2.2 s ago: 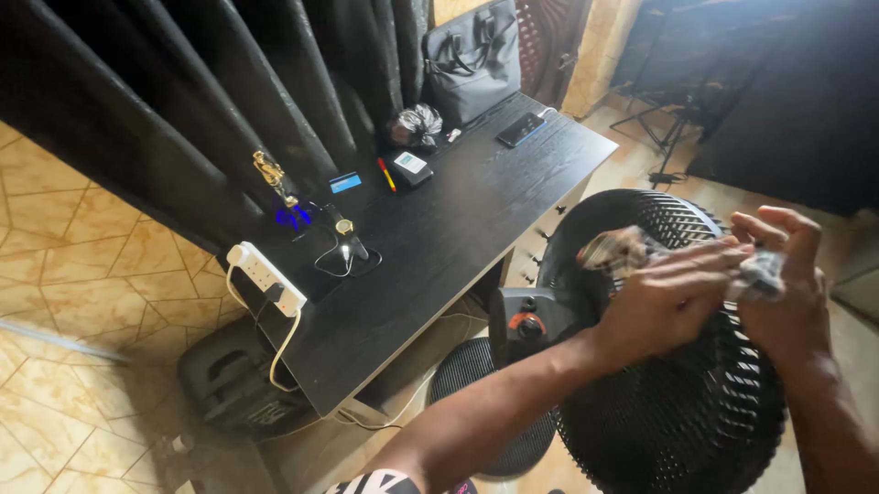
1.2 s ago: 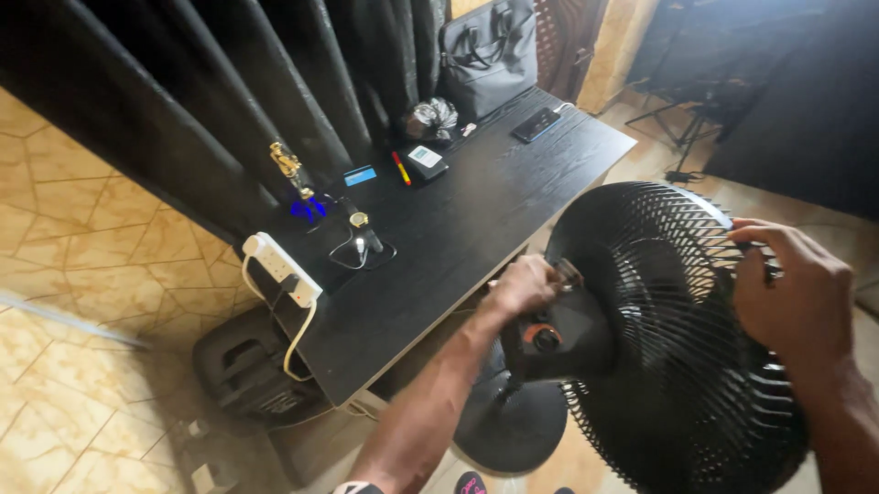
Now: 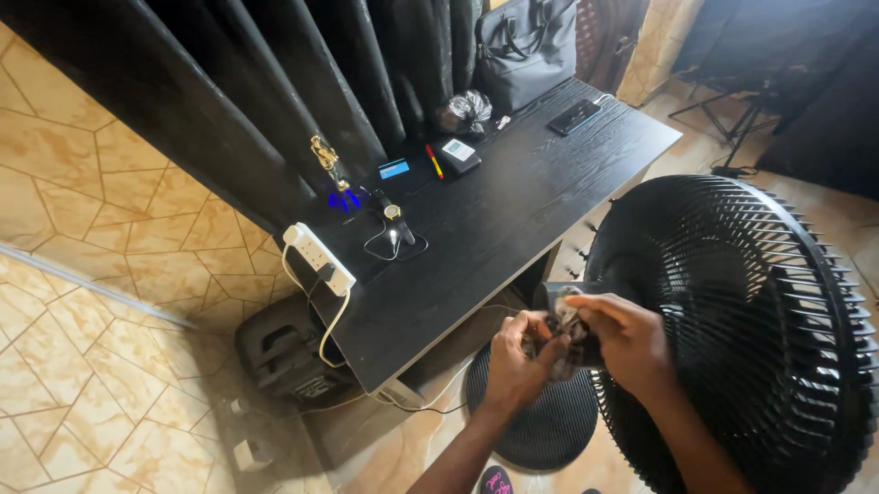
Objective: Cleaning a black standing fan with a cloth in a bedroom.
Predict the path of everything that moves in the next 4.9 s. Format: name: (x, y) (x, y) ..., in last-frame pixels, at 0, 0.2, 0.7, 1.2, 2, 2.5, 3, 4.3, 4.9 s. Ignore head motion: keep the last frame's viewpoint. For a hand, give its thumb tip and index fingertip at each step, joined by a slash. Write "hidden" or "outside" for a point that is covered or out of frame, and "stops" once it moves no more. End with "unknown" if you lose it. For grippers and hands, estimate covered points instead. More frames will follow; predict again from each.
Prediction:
plaid cleaning cloth: (564, 324) (560, 336) (594, 362) (563, 393) (546, 303) (544, 325) (586, 300) (587, 334) (579, 278)
left hand: (563, 341)/(545, 324) (556, 343)/(545, 312) (520, 413)/(534, 351) (508, 364)/(521, 363) (538, 307)/(549, 300) (569, 354)/(576, 344) (584, 307)/(570, 267) (564, 339)/(561, 302) (584, 335)/(528, 281)
right hand: (585, 313)/(572, 302) (605, 307)/(596, 291) (655, 297)/(640, 291) (597, 404)/(583, 371) (614, 308)/(612, 282) (623, 305)/(616, 281) (623, 310)/(622, 281) (638, 338)/(635, 299) (552, 297)/(564, 279)

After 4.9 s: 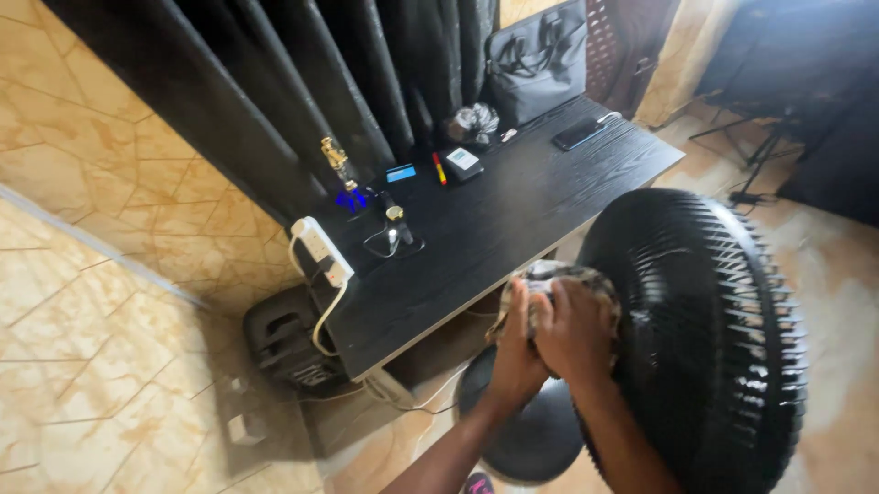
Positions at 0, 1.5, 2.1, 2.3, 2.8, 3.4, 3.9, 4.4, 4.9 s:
plaid cleaning cloth: (566, 283) (618, 398) (577, 433) (582, 430) (641, 326) (611, 412) (618, 341) (645, 350) (554, 430)
black standing fan: (666, 336) (749, 414) (727, 396) (727, 396) (764, 380) (735, 382) (706, 379) (713, 376) (708, 367)
left hand: (567, 337)/(517, 283) outside/(584, 481) (562, 431)/(555, 397) (566, 424)/(579, 402) (630, 336)/(632, 309) (590, 386)/(588, 344) (576, 383)/(557, 324) (567, 388)/(556, 322) (576, 402)/(564, 373)
right hand: (539, 299)/(552, 283) (541, 442)/(549, 437) (568, 426)/(577, 420) (598, 423)/(586, 405) (644, 347)/(659, 321) (620, 427)/(624, 418) (606, 369)/(609, 348) (632, 381)/(648, 361) (575, 410)/(578, 400)

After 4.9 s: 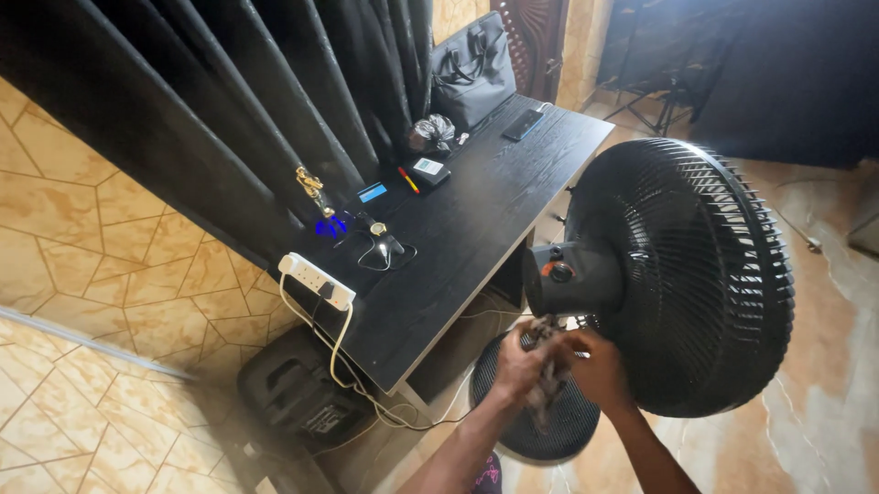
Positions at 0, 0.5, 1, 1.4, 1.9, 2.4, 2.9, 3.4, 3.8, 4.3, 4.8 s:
plaid cleaning cloth: (544, 370) (604, 370) (635, 300) (649, 305) (646, 300) (636, 292) (672, 313) (654, 361) (651, 371) (659, 385) (642, 366)
black standing fan: (652, 279) (652, 279) (654, 272) (649, 262) (654, 263) (657, 264) (652, 266) (655, 268) (660, 255) stops
left hand: (557, 338)/(541, 320) (553, 314)/(564, 318) (642, 299)/(650, 309) (694, 328)/(699, 318) (672, 316)/(688, 307) (632, 301)/(634, 286) (678, 330)/(679, 322) (666, 338)/(665, 328) (645, 321)/(657, 331) (647, 329)/(638, 350) (632, 300)/(631, 313)
right hand: (557, 349)/(557, 340) (645, 336)/(630, 333) (763, 307)/(805, 297) (743, 300)/(780, 284) (744, 307)/(779, 285) (740, 309)/(775, 286) (739, 308)/(782, 287) (735, 312)/(774, 289) (684, 341)/(687, 323) (717, 359)/(707, 357) (678, 366)/(693, 360)

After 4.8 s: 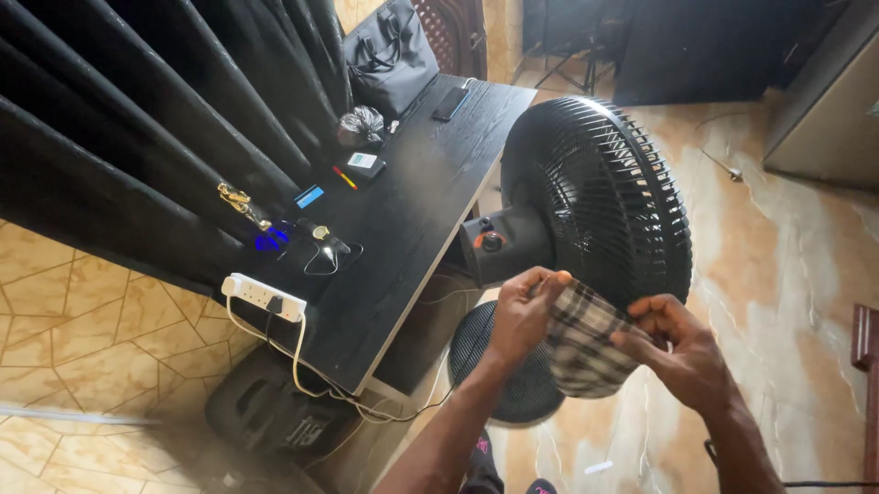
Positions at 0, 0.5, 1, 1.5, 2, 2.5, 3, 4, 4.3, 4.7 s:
plaid cleaning cloth: (588, 339) (598, 329) (565, 327) (569, 273) (587, 295) (579, 279) (590, 312) (583, 286) (593, 311) (593, 364)
left hand: (569, 275)/(571, 287) (546, 303)/(558, 287) (547, 302)/(563, 306) (614, 270)/(613, 265) (646, 329)/(643, 302) (612, 297)/(609, 277) (626, 358)/(642, 330) (606, 310)/(604, 282) (614, 336)/(610, 301) (565, 314)/(576, 303)
right hand: (622, 333)/(636, 324) (657, 317)/(654, 315) (597, 340)/(577, 328) (634, 258)/(704, 219) (634, 253)/(705, 215) (631, 253)/(702, 215) (631, 258)/(699, 219) (633, 259)/(700, 222) (637, 261)/(699, 221) (641, 264)/(693, 226)

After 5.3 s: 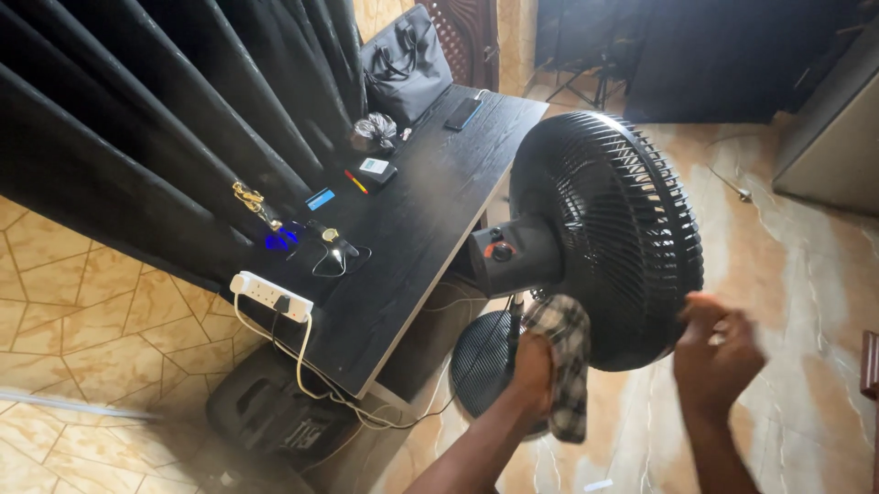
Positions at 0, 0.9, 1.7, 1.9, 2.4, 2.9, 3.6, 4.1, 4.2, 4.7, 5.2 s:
plaid cleaning cloth: (563, 357) (594, 299) (586, 290) (587, 291) (599, 336) (577, 298) (595, 321) (592, 319) (587, 309) (600, 313) (614, 389)
left hand: (545, 323)/(570, 325) (610, 324)/(613, 304) (592, 308)/(595, 282) (607, 307)/(607, 296) (613, 333)/(617, 323) (579, 312)/(581, 297) (613, 348)/(610, 334) (589, 316)/(592, 297) (585, 316)/(582, 309) (618, 339)/(610, 331) (597, 369)/(609, 351)
right hand: (703, 299)/(692, 304) (652, 248)/(700, 210) (654, 253)/(702, 216) stops

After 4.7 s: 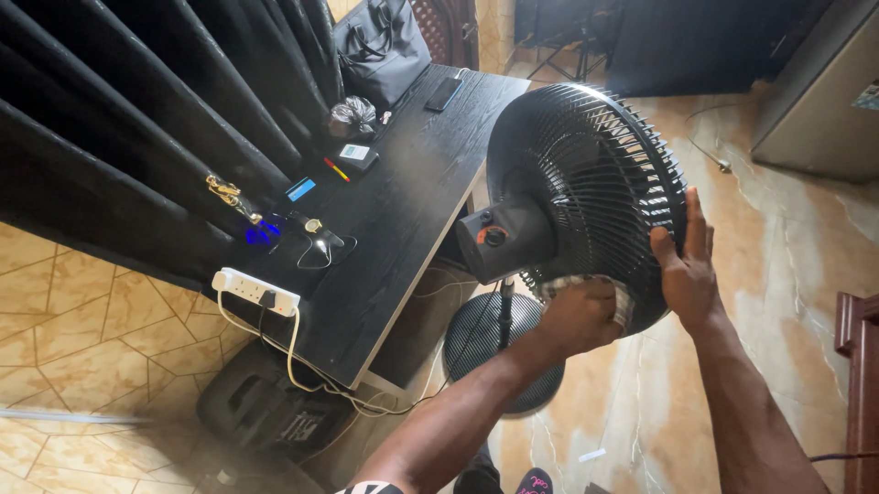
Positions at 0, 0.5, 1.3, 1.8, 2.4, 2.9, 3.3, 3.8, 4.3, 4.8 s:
plaid cleaning cloth: (597, 295) (614, 371) (601, 297) (627, 337) (589, 265) (620, 219) (639, 197) (599, 177) (539, 152) (467, 146)
black standing fan: (569, 215) (574, 208) (569, 210) (570, 214) (589, 200) (569, 199) (577, 204) (577, 202) (552, 220) (546, 226)
left hand: (617, 321)/(608, 313) (596, 351)/(608, 333) (603, 316)/(607, 297) (626, 352)/(642, 339) (581, 264)/(588, 255) (601, 186)/(576, 148) (624, 182)/(567, 153) (640, 172)/(539, 158) (645, 221)/(543, 186) (697, 243)/(583, 217)
right hand: (653, 230)/(696, 190) (658, 229)/(703, 190) (632, 243)/(697, 176) (635, 249)/(698, 183) (589, 264)/(609, 222) (625, 168)/(622, 131) (660, 135)/(648, 126) (585, 134)/(572, 139) (532, 124)/(520, 124) (473, 148)/(455, 136)

